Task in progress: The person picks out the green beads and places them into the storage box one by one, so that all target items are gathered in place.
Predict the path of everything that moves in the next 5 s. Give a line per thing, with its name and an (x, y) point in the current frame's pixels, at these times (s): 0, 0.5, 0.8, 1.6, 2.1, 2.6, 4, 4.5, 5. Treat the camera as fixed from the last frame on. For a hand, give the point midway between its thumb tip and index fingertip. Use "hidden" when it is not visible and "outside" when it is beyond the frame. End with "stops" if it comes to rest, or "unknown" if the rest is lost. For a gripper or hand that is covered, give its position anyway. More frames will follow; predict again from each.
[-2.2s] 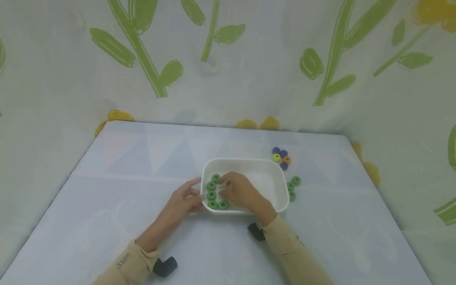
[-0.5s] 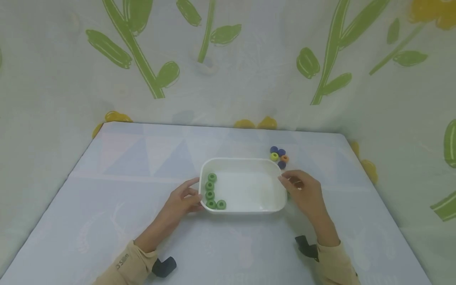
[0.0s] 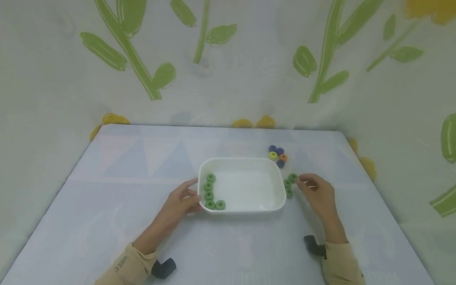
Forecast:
green bead: (293, 177) (293, 177) (293, 178) (292, 176) (292, 176) (292, 176) (253, 175) (236, 189) (231, 193)
right hand: (298, 180) (299, 181) (297, 180) (294, 178) (294, 177) (293, 178) (253, 178) (236, 192) (231, 196)

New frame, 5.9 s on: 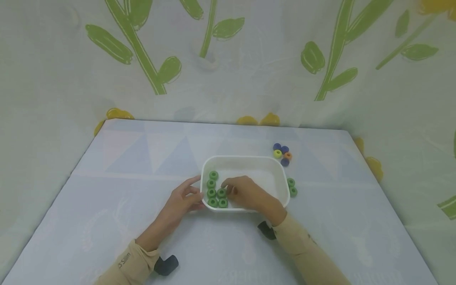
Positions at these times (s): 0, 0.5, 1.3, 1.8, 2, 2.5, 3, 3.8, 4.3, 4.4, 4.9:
right hand: (223, 194) (222, 195) (222, 194) (241, 183) (261, 179) (293, 183) (295, 188) (292, 192) (292, 195) (292, 195) (297, 190)

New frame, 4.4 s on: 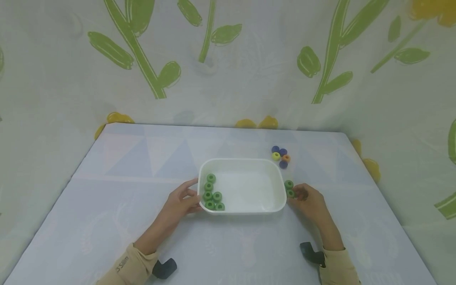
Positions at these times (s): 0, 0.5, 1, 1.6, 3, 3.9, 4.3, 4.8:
green bead: (291, 193) (296, 189) (284, 179) (246, 182) (226, 188) (220, 187) stops
right hand: (291, 197) (296, 191) (283, 182) (245, 184) (228, 192) (224, 192) stops

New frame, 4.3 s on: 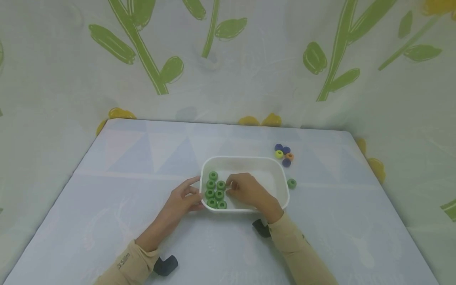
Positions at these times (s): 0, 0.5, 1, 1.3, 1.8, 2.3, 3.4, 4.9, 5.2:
green bead: (291, 184) (291, 184) (291, 184) (291, 184) (291, 184) (292, 182) (292, 181) (290, 172) (271, 176)
right hand: (225, 191) (225, 191) (235, 183) (259, 175) (298, 178) (295, 186) (293, 183) (290, 174) (271, 179)

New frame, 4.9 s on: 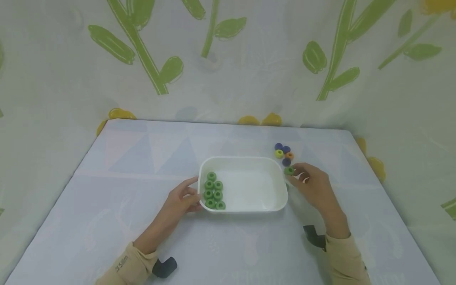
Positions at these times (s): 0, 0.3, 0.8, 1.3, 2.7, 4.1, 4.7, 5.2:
green bead: (289, 171) (270, 176) (246, 188) (235, 189) (220, 178) stops
right hand: (289, 174) (271, 179) (246, 191) (235, 191) (221, 183) (290, 175) (288, 187) (287, 188)

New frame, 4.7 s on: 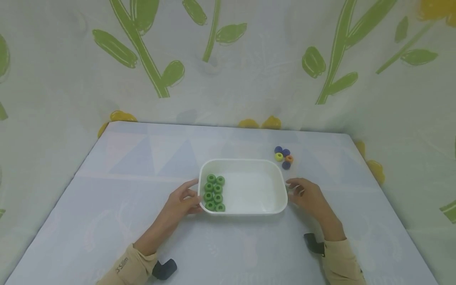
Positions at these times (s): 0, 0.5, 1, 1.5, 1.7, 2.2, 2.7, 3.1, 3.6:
green bead: (288, 190) (288, 190) (289, 189) (290, 186) (295, 183) (294, 176) (258, 183) (239, 196) (230, 203)
right hand: (287, 190) (287, 190) (286, 191) (290, 188) (295, 185) (294, 179) (257, 187) (239, 199) (228, 204)

